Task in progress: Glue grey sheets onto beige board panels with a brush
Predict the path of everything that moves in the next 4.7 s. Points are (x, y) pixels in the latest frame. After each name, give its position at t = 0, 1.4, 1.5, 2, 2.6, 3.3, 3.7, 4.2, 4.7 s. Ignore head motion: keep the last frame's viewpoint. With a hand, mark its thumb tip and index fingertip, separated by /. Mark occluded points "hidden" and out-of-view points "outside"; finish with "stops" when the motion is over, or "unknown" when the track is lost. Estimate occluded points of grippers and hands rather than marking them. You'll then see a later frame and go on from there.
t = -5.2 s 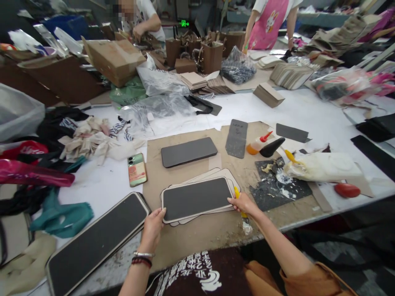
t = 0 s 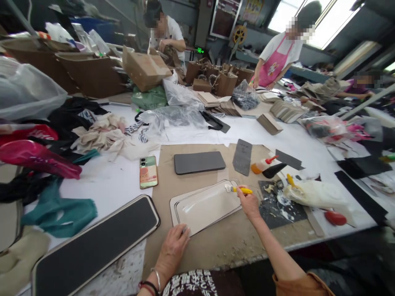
yellow-handled glue brush: (240, 190) (235, 216) (244, 212) (238, 194) (193, 224) (207, 211) (216, 225) (235, 189) (238, 215)
right hand: (237, 188)/(237, 189) (233, 216)/(231, 215) (242, 211)/(240, 210) (234, 197)/(231, 194) (192, 225)/(186, 222) (205, 210)/(203, 210) (216, 222)/(214, 220) (234, 187)/(233, 190) (234, 213)/(230, 212)

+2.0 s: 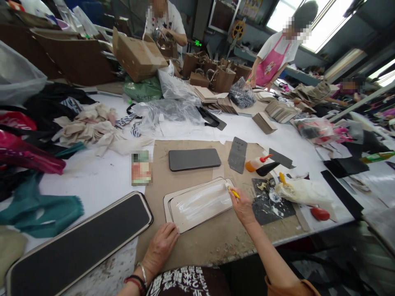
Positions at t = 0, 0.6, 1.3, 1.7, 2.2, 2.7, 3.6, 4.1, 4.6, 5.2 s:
yellow-handled glue brush: (233, 192) (188, 222) (202, 208) (211, 222) (230, 186) (232, 211) (201, 166) (204, 166) (224, 173) (232, 162)
grey sheet: (194, 159) (194, 159) (194, 159) (194, 159) (194, 159) (194, 159) (194, 159) (198, 156) (201, 154) (194, 157)
left hand: (176, 235)/(180, 231) (176, 234)/(179, 232) (177, 234)/(178, 233) (177, 234)/(179, 233) (177, 236)/(181, 231) (179, 233)/(179, 235) (170, 179)/(172, 179) (181, 155)/(181, 158) (183, 155)/(178, 152) (178, 165)/(176, 160)
right hand: (229, 195)/(227, 191) (186, 223)/(180, 220) (200, 208)/(198, 207) (211, 219)/(208, 217) (230, 184)/(228, 187) (228, 210)/(225, 209) (193, 166)/(192, 168) (196, 164)/(195, 167) (219, 170)/(216, 171) (223, 151)/(226, 158)

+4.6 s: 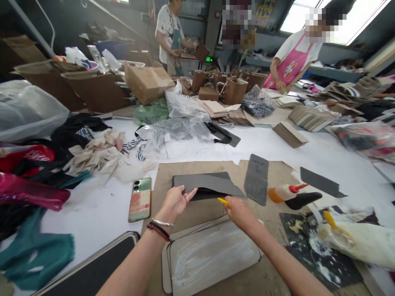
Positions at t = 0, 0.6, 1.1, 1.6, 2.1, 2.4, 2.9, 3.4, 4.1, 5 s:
yellow-handled glue brush: (238, 210) (248, 192) (243, 182) (235, 195) (273, 244) (263, 251) (254, 236) (253, 235) (256, 237) (263, 262)
grey sheet: (208, 184) (200, 185) (193, 179) (195, 181) (210, 251) (213, 262) (215, 252) (214, 252) (215, 253) (207, 258)
left hand: (184, 187)/(179, 183) (180, 198)/(179, 191) (176, 185)/(176, 178) (179, 188)/(181, 177) (166, 270)/(171, 264) (176, 286)/outside (178, 279)/outside (180, 282)/outside (182, 280)/outside (164, 278)/(163, 286)
right hand: (231, 206)/(227, 206) (237, 178)/(241, 187) (235, 178)/(235, 180) (223, 177)/(226, 183) (252, 232)/(260, 240) (251, 243)/(254, 249) (246, 233)/(249, 236) (246, 230)/(246, 230) (247, 231)/(249, 231) (243, 245)/(251, 251)

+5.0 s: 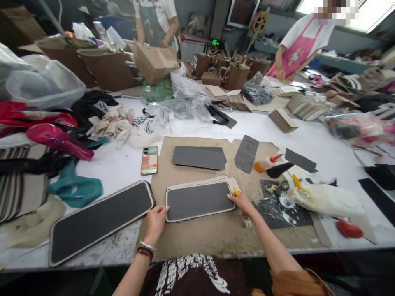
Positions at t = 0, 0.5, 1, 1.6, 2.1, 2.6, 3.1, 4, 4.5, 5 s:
yellow-handled glue brush: (241, 205) (241, 205) (239, 203) (241, 204) (241, 205) (177, 195) (170, 188) (315, 195) (299, 190) (266, 199)
beige board panel: (200, 201) (199, 201) (200, 202) (202, 201) (200, 200) (133, 207) (113, 219) (105, 216) stops
grey sheet: (200, 201) (200, 200) (200, 201) (202, 200) (200, 200) (130, 208) (112, 219) (105, 216) stops
left hand: (169, 206)/(168, 211) (170, 204)/(169, 210) (172, 203)/(169, 209) (173, 197)/(170, 204) (173, 197)/(172, 204) (64, 234)/(70, 236) (46, 240)/(44, 245) (186, 218)/(189, 208) (186, 214)/(191, 208) (181, 220)/(184, 214)
right hand: (228, 195)/(233, 199) (229, 196)/(235, 200) (229, 200)/(233, 202) (229, 200)/(234, 202) (231, 199)/(237, 202) (163, 192)/(170, 194) (160, 183)/(163, 191) (319, 194)/(318, 196) (297, 198)/(294, 199) (265, 196)/(264, 197)

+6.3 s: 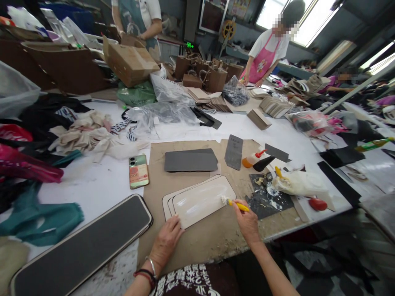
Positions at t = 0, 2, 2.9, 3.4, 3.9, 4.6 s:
yellow-handled glue brush: (236, 205) hidden (238, 188) (195, 209) (228, 206) (238, 200)

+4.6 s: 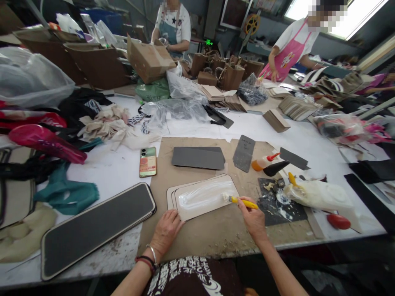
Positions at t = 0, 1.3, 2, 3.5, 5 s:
yellow-handled glue brush: (241, 201) (241, 191) (247, 197) (245, 185) (238, 158)
left hand: (183, 221)/(182, 219) (183, 221)/(182, 218) (180, 222)/(179, 217) (179, 222)/(180, 219) (189, 166)/(195, 169)
right hand: (239, 201)/(238, 201) (239, 189)/(238, 190) (246, 196)/(243, 195) (244, 182)/(243, 184) (228, 155)/(226, 159)

